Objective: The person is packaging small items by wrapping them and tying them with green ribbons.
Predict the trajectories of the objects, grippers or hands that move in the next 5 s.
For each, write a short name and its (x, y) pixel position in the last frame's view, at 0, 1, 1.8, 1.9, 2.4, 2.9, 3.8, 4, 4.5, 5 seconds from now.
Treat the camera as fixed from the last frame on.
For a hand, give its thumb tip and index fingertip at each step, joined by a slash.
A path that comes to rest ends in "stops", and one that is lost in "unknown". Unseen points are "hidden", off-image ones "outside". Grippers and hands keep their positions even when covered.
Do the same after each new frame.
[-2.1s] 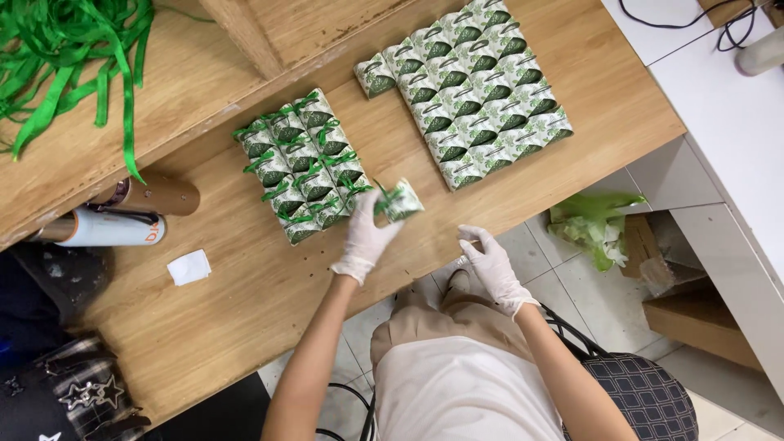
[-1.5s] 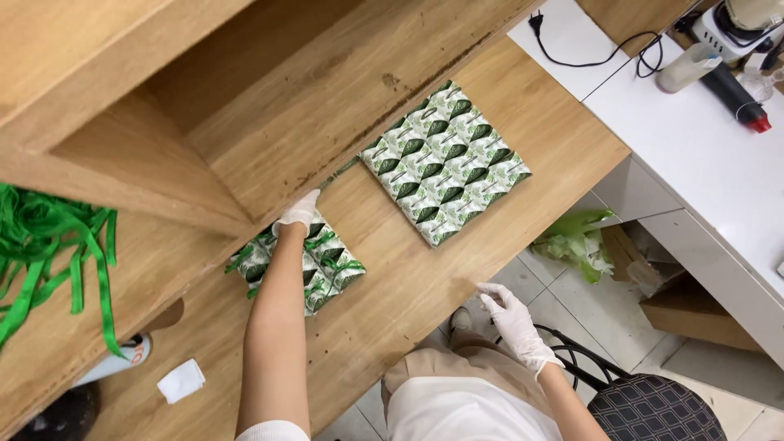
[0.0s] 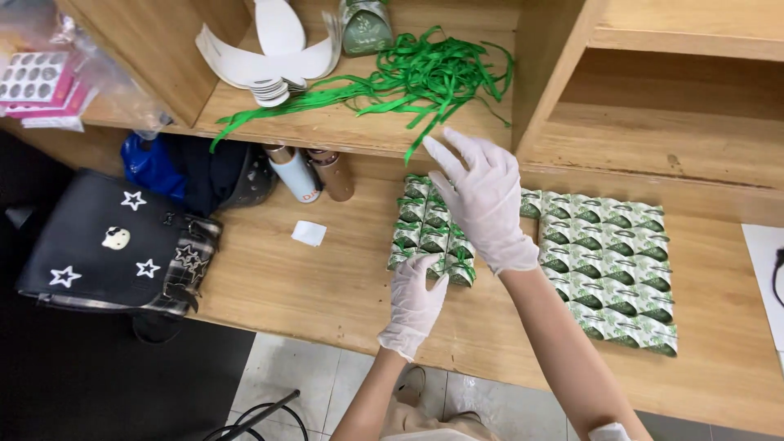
leaf-patterned gift box: (530, 203) (530, 203) (539, 239) (539, 251) (541, 306) (454, 335) (460, 332) (460, 333) (454, 334) (451, 325)
green ribbon strip: (425, 130) (624, 324) outside outside outside (490, 352) (455, 337) (453, 340) (460, 343) (464, 336)
left hand: (446, 278)/(435, 256) (476, 109)/(497, 89) (529, 243)/(535, 222) (527, 237)/(528, 221) (535, 294)/(530, 290) (450, 335)/(442, 336) (452, 346)/(455, 329) (453, 344)/(455, 331) (430, 323)/(438, 322) (421, 306)/(422, 305)
right hand: (435, 176)/(428, 140) (748, 319)/(735, 319) outside outside outside/(581, 432) (496, 369)/(497, 365) (464, 336)/(465, 336) (462, 339)/(465, 338) (497, 362)/(493, 360) (511, 361)/(512, 355)

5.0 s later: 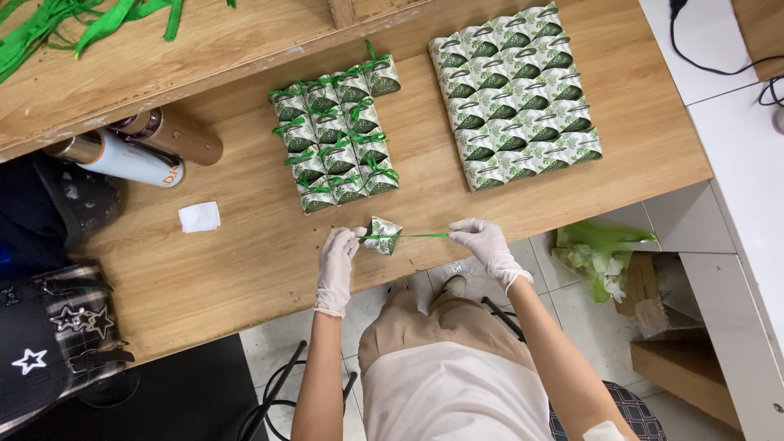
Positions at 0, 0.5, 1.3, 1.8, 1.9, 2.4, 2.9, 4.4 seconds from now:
leaf-patterned gift box: (382, 236) (398, 250) (420, 247) (416, 239) (421, 239) (392, 225) (424, 246) (396, 243)
green ribbon strip: (403, 235) (406, 235) (420, 237) (415, 227) (418, 230) (393, 212) (412, 231) (398, 242)
left hand: (345, 234)/(345, 232) (393, 235)/(394, 233) (414, 244)/(413, 239) (408, 229)/(408, 226) (411, 227)/(412, 224) (403, 238)/(404, 227) (397, 249)/(392, 244) (389, 246)/(389, 237)
right hand: (452, 237)/(451, 230) (419, 236)/(418, 215) (432, 218)/(433, 206) (434, 229)/(434, 232) (439, 234)/(439, 238) (452, 229)/(444, 225) (412, 226)/(412, 230) (411, 255)/(410, 242)

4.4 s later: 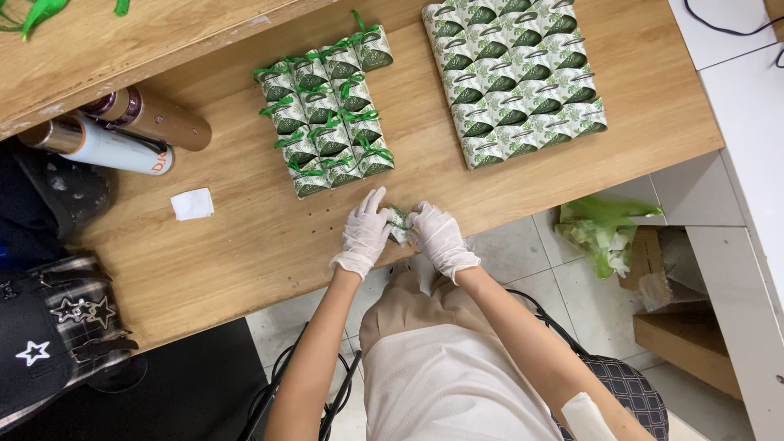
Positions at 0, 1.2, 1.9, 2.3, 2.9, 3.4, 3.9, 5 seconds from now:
leaf-patterned gift box: (397, 225) (400, 221) (403, 223) (404, 226) (413, 241) (417, 225) stops
green ribbon strip: (398, 224) (400, 222) (404, 223) (406, 225) (409, 239) (416, 218) (412, 215) (419, 211)
left hand: (389, 229)/(389, 220) (384, 228)/(386, 226) (399, 220)/(400, 211) (403, 221)/(395, 221) (415, 230)/(413, 222) (412, 233)/(416, 226) (412, 234)/(417, 226) (413, 226)/(411, 218)
right hand: (412, 237)/(411, 224) (414, 222)/(414, 221) (418, 221)/(417, 217) (418, 218)/(416, 216) (411, 219)/(411, 219) (427, 208)/(416, 209) (423, 220)/(423, 221) (429, 226)/(430, 220)

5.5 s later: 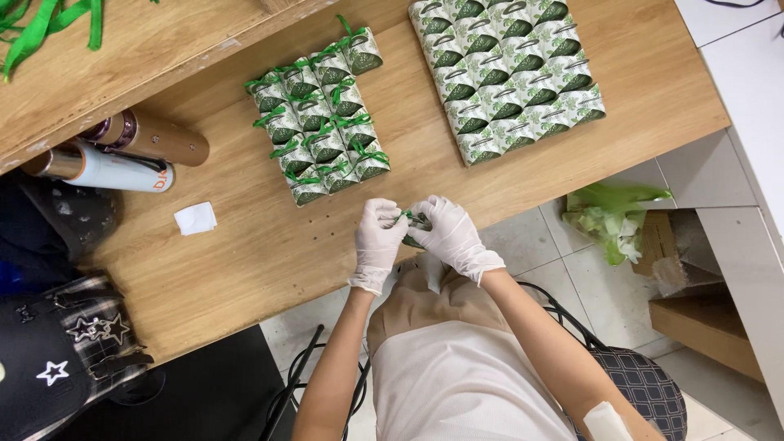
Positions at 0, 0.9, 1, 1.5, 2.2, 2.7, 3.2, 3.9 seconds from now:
leaf-patterned gift box: (412, 229) (414, 230) (411, 226) (412, 226) (415, 221) (421, 224) (428, 181) (402, 90)
green ribbon strip: (409, 217) (410, 209) (410, 209) (411, 213) (415, 218) (420, 222) (417, 177) (392, 93)
left hand: (406, 219)/(393, 207) (406, 213)/(395, 207) (406, 213)/(396, 207) (406, 217)/(398, 210) (402, 221)/(398, 217) (429, 249)/(389, 213) (449, 205)/(420, 184) (395, 111)/(396, 104)
right hand: (409, 231)/(413, 216) (417, 213)/(416, 207) (418, 213)/(418, 210) (421, 215)/(419, 214) (430, 218)/(432, 221) (446, 217)/(444, 208) (470, 226)/(471, 214) (503, 238)/(500, 229)

